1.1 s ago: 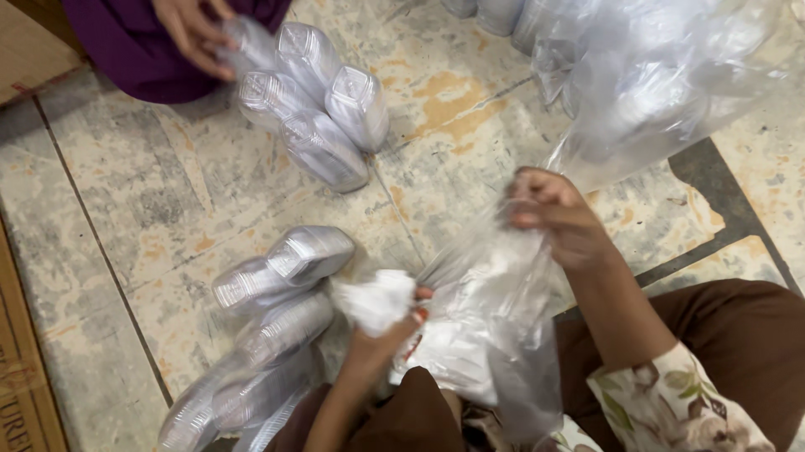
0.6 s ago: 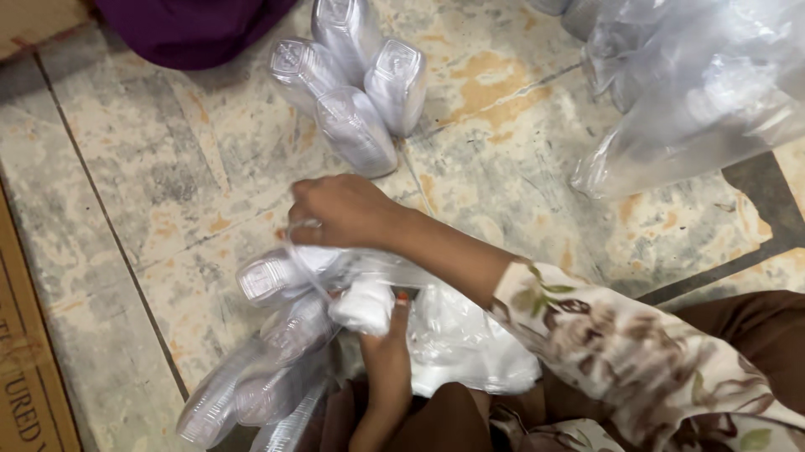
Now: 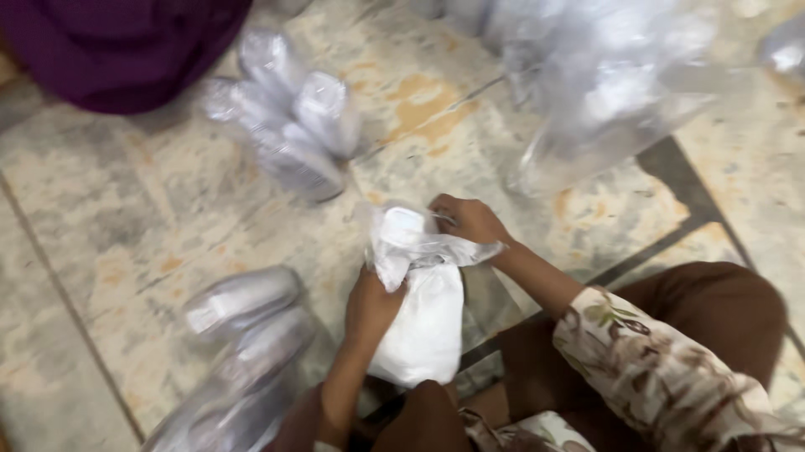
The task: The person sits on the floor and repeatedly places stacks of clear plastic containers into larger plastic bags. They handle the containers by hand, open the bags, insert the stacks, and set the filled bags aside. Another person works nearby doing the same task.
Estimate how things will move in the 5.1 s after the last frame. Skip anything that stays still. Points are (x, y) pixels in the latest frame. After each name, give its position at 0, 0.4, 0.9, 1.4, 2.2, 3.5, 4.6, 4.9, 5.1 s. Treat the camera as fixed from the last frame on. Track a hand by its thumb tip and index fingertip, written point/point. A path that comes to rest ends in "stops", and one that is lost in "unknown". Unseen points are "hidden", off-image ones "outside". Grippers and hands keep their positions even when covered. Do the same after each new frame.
bundle of plastic bags: (415, 320) (412, 316) (414, 311) (416, 309) (390, 284) (357, 288) (365, 287) (357, 291) (356, 291)
clear plastic bag: (421, 245) (462, 236) (556, 190) (589, 104) (583, 120) stops
stack of clear plastic containers: (402, 236) (466, 225) (573, 192) (600, 100) stops
clear plastic bag: hidden hidden hidden hidden (438, 299) (515, 265) (498, 360) (505, 353) (499, 342)
left hand: (405, 279)/(381, 265) (417, 270)/(392, 254) (416, 280)/(386, 247) (414, 283)/(382, 252) (399, 256)/(378, 230) (367, 270)/(342, 240) (375, 277)/(399, 265) (407, 284)/(400, 258) (404, 289)/(395, 266)
right hand: (439, 226)/(433, 209) (439, 268)/(478, 190) (521, 191)/(586, 180) (546, 119)/(593, 106) (424, 253)/(421, 230) (536, 160)/(536, 142) (487, 193)/(466, 219) (439, 266)/(419, 255) (436, 291)/(423, 274)

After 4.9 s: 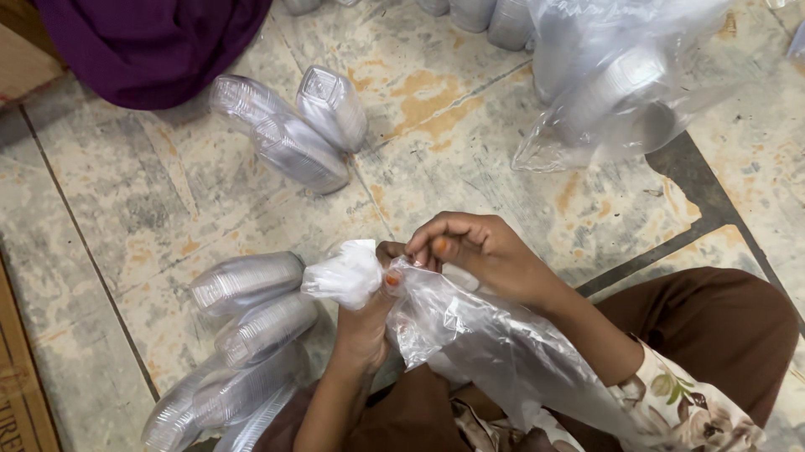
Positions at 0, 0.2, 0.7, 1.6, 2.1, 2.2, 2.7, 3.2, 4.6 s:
bundle of plastic bags: (352, 279) (354, 280) (352, 281) (401, 345) (392, 336) (392, 325) (409, 350) (394, 312) (364, 274)
clear plastic bag: (491, 345) (488, 335) (495, 319) (372, 280) (316, 292) (302, 289) (363, 271) (361, 263) (539, 110)
stack of clear plastic containers: (247, 281) (247, 281) (247, 281) (247, 281) (247, 281) (247, 281) (340, 272) (361, 254) (560, 87)
left hand: (399, 274)/(397, 250) (398, 279)/(393, 257) (374, 288)/(393, 277) (400, 354)/(366, 304) (355, 324)/(355, 311) (354, 318)/(355, 306) (400, 333)/(390, 327) (401, 304)/(388, 285) (417, 280)/(398, 258)
right hand: (429, 258)/(412, 247) (428, 282)/(417, 266) (506, 193)/(489, 180) (314, 224)/(282, 222) (266, 249)/(287, 245) (314, 242)/(330, 233) (396, 294)/(366, 238) (380, 286)/(365, 231) (472, 235)/(468, 227)

